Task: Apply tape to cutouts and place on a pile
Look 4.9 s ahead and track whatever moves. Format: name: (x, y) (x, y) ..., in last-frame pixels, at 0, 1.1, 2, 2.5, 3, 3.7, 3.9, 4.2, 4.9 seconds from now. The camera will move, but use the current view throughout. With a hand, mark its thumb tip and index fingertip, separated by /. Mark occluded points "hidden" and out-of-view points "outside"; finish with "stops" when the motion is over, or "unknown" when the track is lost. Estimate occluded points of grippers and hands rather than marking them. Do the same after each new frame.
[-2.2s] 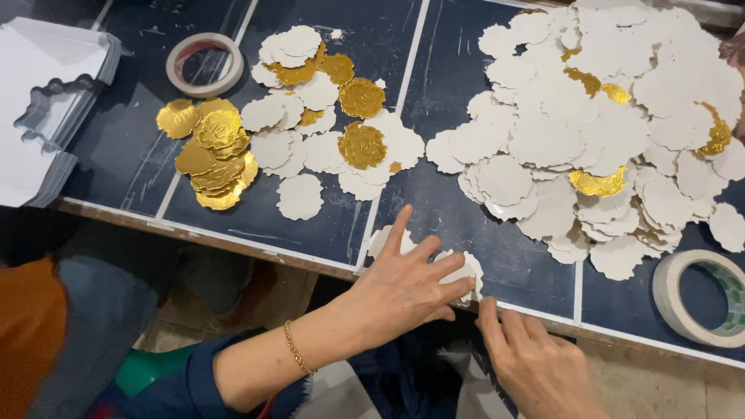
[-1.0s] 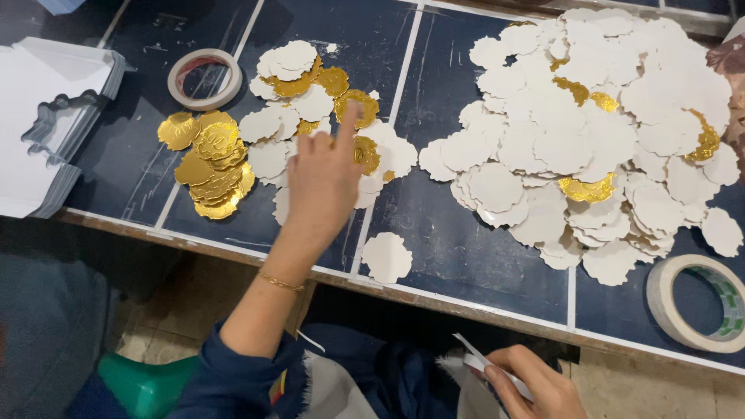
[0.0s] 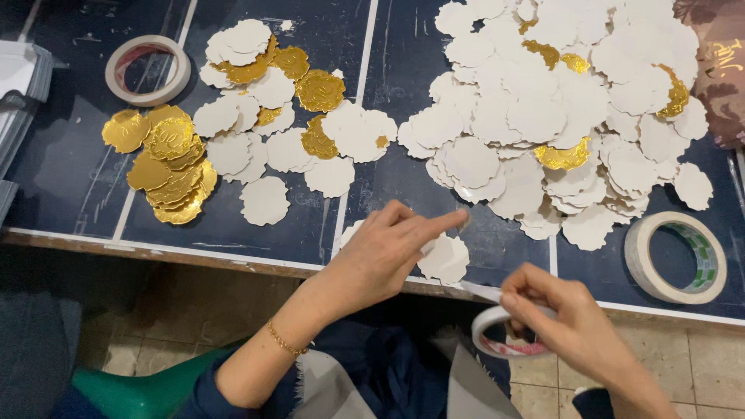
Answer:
white tape roll with red core: (510, 333) (550, 331) (508, 400) (498, 399) (491, 389) (491, 377) (475, 350) (463, 340) (503, 328)
scalloped white and gold cutout: (442, 258) (442, 266) (444, 269) (447, 271) (446, 269) (446, 280) (452, 281) (443, 272) (441, 270)
left hand: (422, 248)/(461, 216) (426, 256)/(464, 242) (436, 284)/(484, 274) (434, 283)/(492, 275) (434, 309)/(507, 270) (447, 306)/(491, 247) (456, 284)/(497, 255) (430, 202)/(501, 176) (413, 264)/(459, 226)
right hand: (505, 297)/(510, 310) (492, 275)/(522, 287) (498, 378)/(512, 391) (485, 382)/(499, 394) (478, 372)/(493, 385) (475, 358)/(489, 372) (458, 344)/(465, 344) (448, 324)/(455, 330) (489, 284)/(496, 304)

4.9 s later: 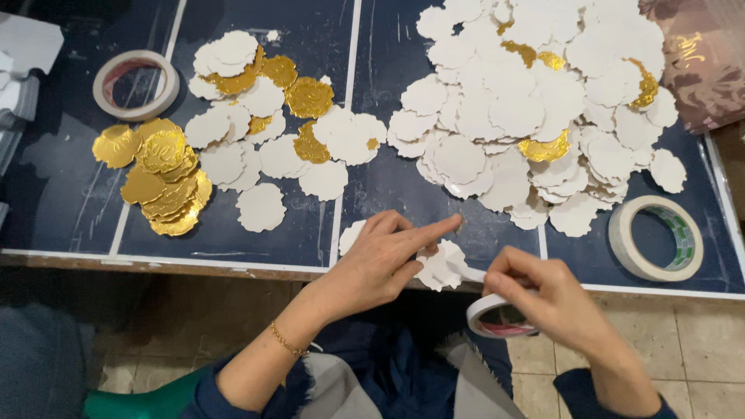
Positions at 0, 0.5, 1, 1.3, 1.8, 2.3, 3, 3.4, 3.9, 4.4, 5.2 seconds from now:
white tape roll with red core: (503, 317) (504, 315) (502, 308) (555, 314) hidden hidden (494, 358) (499, 349) (517, 355) (486, 311) (527, 305)
scalloped white and gold cutout: (353, 237) (353, 237) (353, 237) (353, 237) (353, 237) (353, 237) (361, 236) (401, 232) (436, 258) (425, 258) (429, 263)
left hand: (413, 261)/(456, 221) (414, 256)/(451, 216) (433, 282)/(462, 223) (430, 278)/(465, 235) (426, 303)/(460, 273) (495, 157)/(586, 148) (344, 234)/(339, 165) (378, 231)/(370, 160) (406, 248)/(446, 197) (400, 257)/(441, 210) (413, 274)/(452, 226)
right hand: (488, 276)/(494, 295) (459, 272)/(471, 284) (464, 276)/(481, 277) (494, 275)/(527, 283) (503, 363)/(485, 352) (493, 353)/(523, 362) (482, 344)/(506, 357) (490, 339)/(499, 346) (508, 331)/(514, 343) (450, 270)/(469, 289) (466, 264)/(506, 266)

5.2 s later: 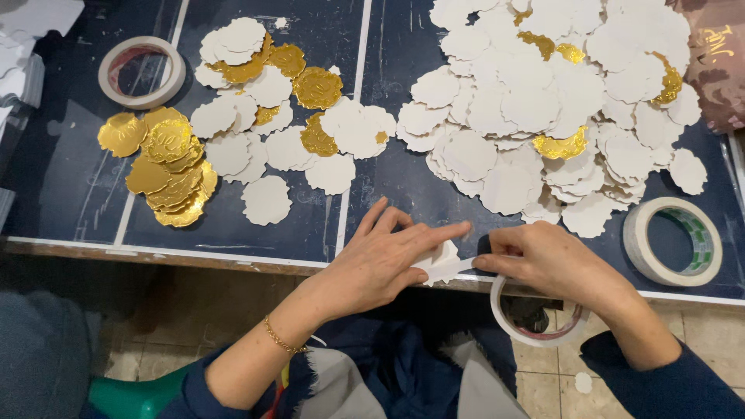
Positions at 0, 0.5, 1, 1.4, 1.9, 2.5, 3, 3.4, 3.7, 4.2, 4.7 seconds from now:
white tape roll with red core: (538, 307) (538, 309) (538, 311) (539, 305) (530, 303) (529, 302) (524, 300) (523, 301) (523, 298) (494, 306) (472, 305)
large pile of white cutouts: (553, 105) (553, 105) (553, 105) (567, 89) (560, 92) stops
scalloped white and gold cutout: (317, 87) (317, 87) (317, 87) (317, 87) (317, 87) (317, 87) (315, 90) (335, 94) (425, 218) (424, 244) (420, 255)
left hand: (421, 273)/(463, 225) (428, 291)/(446, 263) (497, 158)/(607, 123) (542, 204)/(575, 140) (567, 165)/(597, 91) (496, 76)/outside (321, 107)/(319, 12) (331, 85)/outside (448, 235)/(487, 166) (389, 242)/(439, 192) (391, 240)/(435, 201)
right hand: (475, 264)/(517, 267) (460, 351)/(486, 371) (527, 255)/(537, 276) (534, 255)/(540, 274) (533, 254)/(534, 272) (544, 255)/(538, 269) (543, 252)/(537, 268) (541, 251)/(538, 267) (542, 251)/(536, 266) (476, 265)/(486, 285) (432, 260)/(449, 278)

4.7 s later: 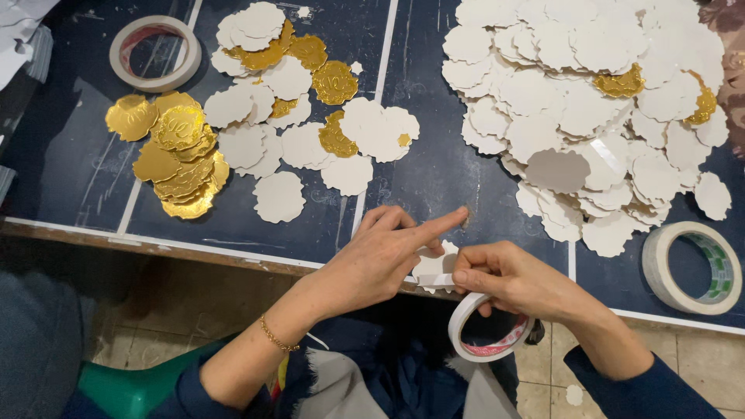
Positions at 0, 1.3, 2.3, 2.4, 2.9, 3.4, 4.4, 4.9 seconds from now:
white tape roll with red core: (491, 325) (506, 370) (542, 327) stops
small stack of white and gold cutouts: (251, 31) (251, 31) (251, 31) (251, 31) (257, 30) (336, 69) (305, 116) (305, 116)
left hand: (410, 251)/(463, 214) (425, 311)/(461, 271) (326, 93)/(361, 16) (329, 92)/(355, 6) (285, 48)/outside (322, 85)/(334, 11) (373, 157)/(359, 87) (363, 163)/(392, 99)
right hand: (452, 275)/(467, 294) (499, 351)/(523, 361) (542, 277)/(546, 299) (541, 278)/(544, 300) (541, 279)/(542, 297) (543, 277)/(544, 296) stops

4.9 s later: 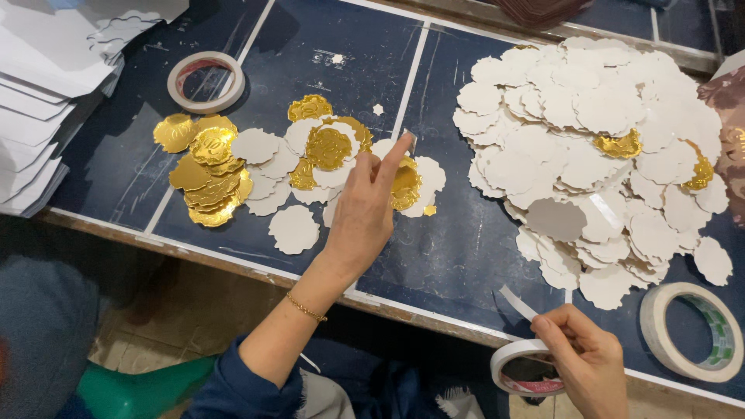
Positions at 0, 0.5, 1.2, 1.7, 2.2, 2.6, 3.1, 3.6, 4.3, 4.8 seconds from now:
white tape roll with red core: (531, 368) (531, 367) (495, 361) (534, 373) (543, 375) outside (484, 409) (471, 393) (483, 409) (475, 404)
scalloped white and gold cutout: (399, 184) (446, 286) (441, 293) (444, 296) (448, 295) (453, 301) (460, 292) (457, 289) hidden hidden
left hand: (374, 192)/(405, 139) (432, 316)/(500, 294) (413, 284)/(452, 240) (433, 305)/(470, 253) (423, 298)/(459, 306) (446, 328)/(464, 308) (433, 298)/(486, 295) (428, 298)/(483, 272) (508, 206)/(601, 184) (382, 205)/(403, 139)
right hand: (541, 321)/(542, 342) (532, 326)/(536, 343) (465, 304)/(475, 325) (475, 318)/(509, 320) (496, 311)/(515, 328) (490, 402)/outside (473, 395)/(482, 403) (464, 381)/(471, 390) (472, 390)/(480, 406) (468, 386)/(472, 402)

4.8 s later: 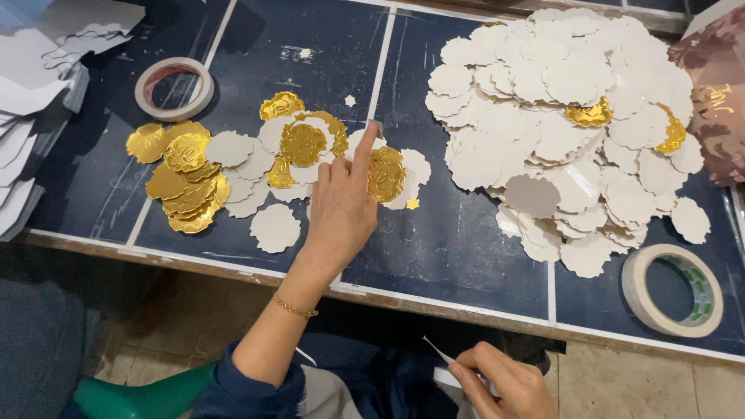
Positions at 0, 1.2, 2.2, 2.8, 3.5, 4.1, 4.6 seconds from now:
white tape roll with red core: (463, 382) (468, 384) (463, 388) (476, 342) (468, 336) (547, 346) (489, 405)
scalloped white and gold cutout: (383, 173) (412, 170) (420, 180) (422, 273) (422, 275) (425, 278) (429, 279)
left hand: (359, 196)/(372, 127) (380, 182)/(408, 117) (400, 186)/(391, 109) (400, 271)/(430, 221) (416, 292)/(434, 224) (414, 289)/(446, 244) (408, 285)/(433, 289)
right hand: (455, 365)/(460, 380) (458, 367)/(463, 379) (453, 372)/(462, 384) (465, 299)/(473, 316) (436, 286)/(448, 301) (496, 290)/(533, 309) (469, 381)/(486, 408)

